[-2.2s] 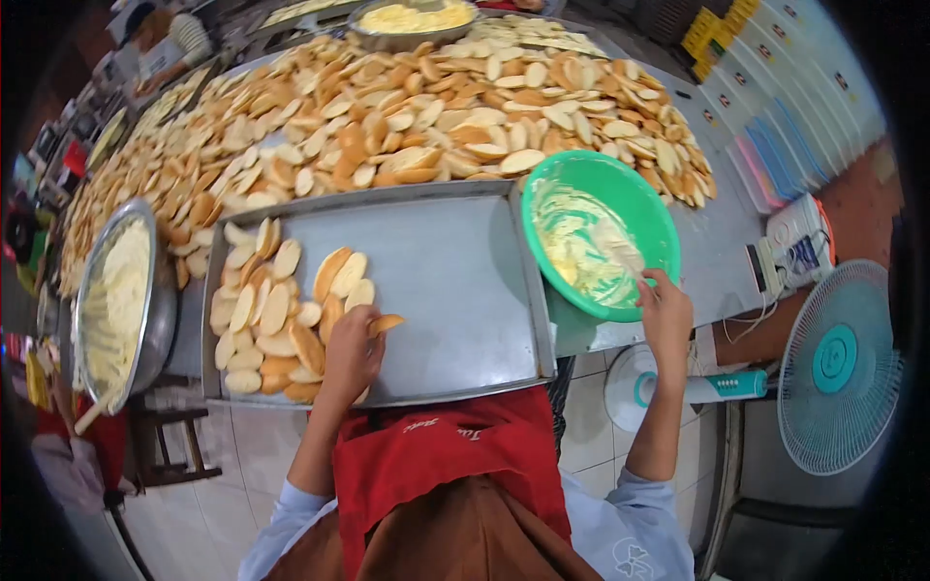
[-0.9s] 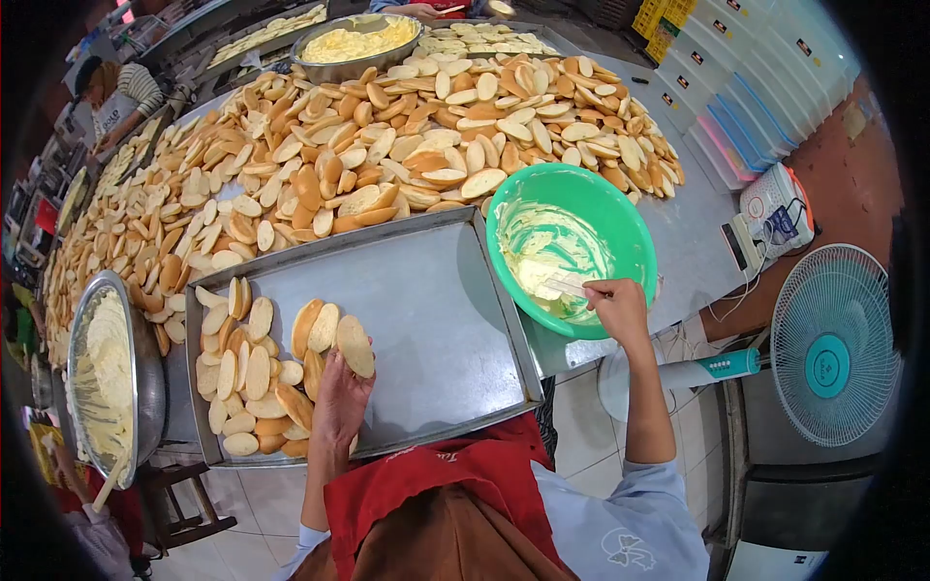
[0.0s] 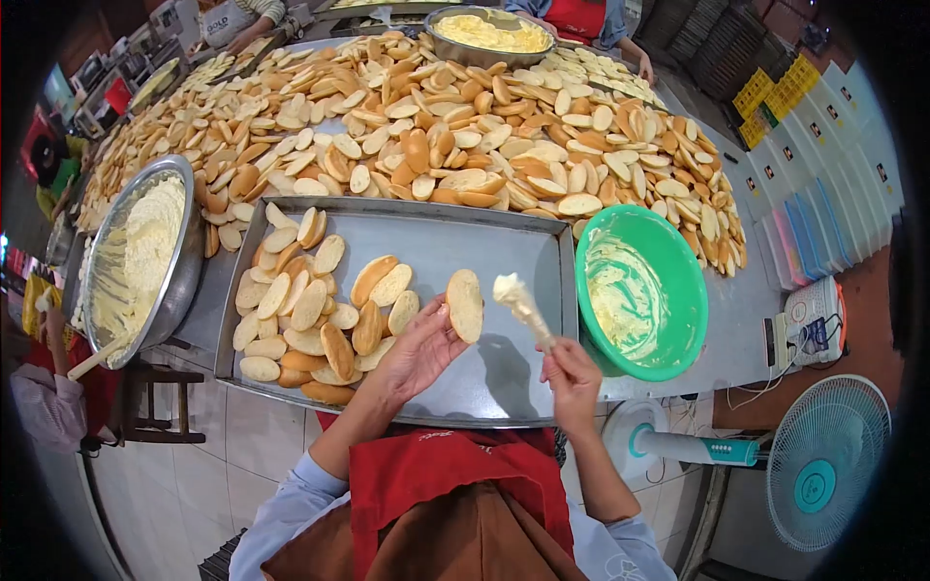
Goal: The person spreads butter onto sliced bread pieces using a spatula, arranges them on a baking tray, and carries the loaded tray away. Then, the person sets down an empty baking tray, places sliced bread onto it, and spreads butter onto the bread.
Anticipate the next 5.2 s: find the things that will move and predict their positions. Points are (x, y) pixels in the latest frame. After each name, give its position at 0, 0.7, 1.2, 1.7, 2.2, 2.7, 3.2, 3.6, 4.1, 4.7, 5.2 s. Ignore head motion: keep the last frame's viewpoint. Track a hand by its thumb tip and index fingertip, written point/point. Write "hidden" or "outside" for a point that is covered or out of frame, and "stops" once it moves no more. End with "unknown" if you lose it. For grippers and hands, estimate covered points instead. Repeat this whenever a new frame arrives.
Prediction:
butter spatula: (526, 311) (478, 314) (462, 314) (460, 303) (448, 300) (455, 318) (490, 317) (563, 306) (622, 317) stops
oval bread slice: (465, 305) (442, 297) (415, 292) (423, 303) (409, 289) (408, 283) (433, 284) (480, 271) (531, 244) (541, 239) (543, 241)
left hand: (444, 307)/(459, 289) (421, 300)/(443, 284) (407, 304)/(407, 266) (405, 309)/(414, 273) (401, 298)/(402, 258) (400, 295)/(395, 257) (424, 295)/(413, 263) (472, 277)/(466, 248) (528, 260)/(522, 232) stops
right hand: (545, 357)/(541, 339) (521, 347)/(500, 325) (532, 361)/(500, 329) (517, 341)/(482, 314) (507, 342)/(480, 313) (515, 359)/(487, 333) (535, 359)/(523, 335) (581, 354)/(582, 329) (626, 361)/(631, 339) unknown

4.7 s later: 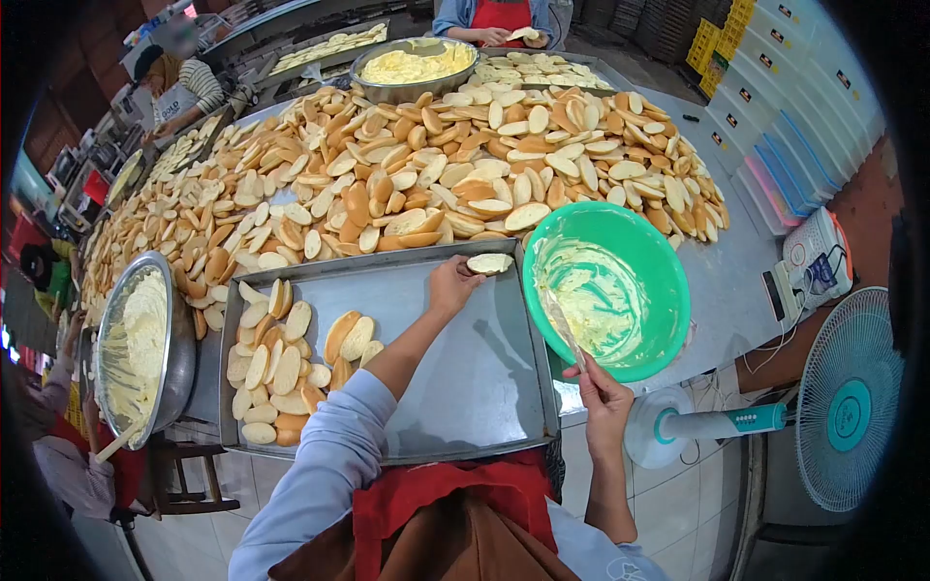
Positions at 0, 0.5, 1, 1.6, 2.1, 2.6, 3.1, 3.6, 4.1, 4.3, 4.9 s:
butter spatula: (574, 327) (577, 326) (591, 307) (586, 324) (608, 331) (596, 339) (592, 333) (582, 319) (597, 319) (574, 320) (410, 356)
oval bread slice: (357, 338) (357, 338) (357, 338) (357, 338) (357, 338) (334, 318) (338, 297) (355, 345) (365, 345) (376, 341) (397, 343)
left hand: (484, 280)/(471, 263) (482, 279)/(469, 260) (474, 270)/(465, 256) (346, 304)/(345, 296) (379, 367)/(368, 348) (352, 340)/(348, 316) (342, 302)/(346, 295) (353, 333)/(359, 330) (346, 336)/(368, 331) (351, 337)/(371, 326) (363, 343)/(386, 332)

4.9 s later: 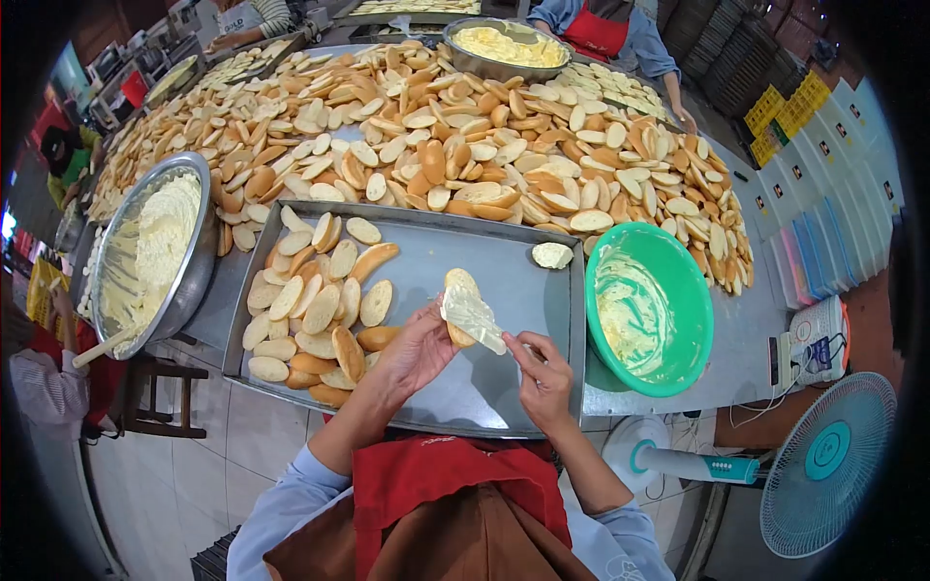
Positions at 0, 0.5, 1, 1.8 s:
butter spatula: (480, 322) (498, 324) (488, 331) (494, 301)
oval bread slice: (461, 306) (435, 297) (445, 305) (460, 319)
left hand: (441, 297)/(464, 293) (415, 287)/(426, 271) (427, 292)/(435, 277) (443, 300)/(452, 277)
right hand: (524, 362)/(507, 336) (560, 376)/(535, 343) (543, 380)/(519, 350) (546, 355)/(525, 321)

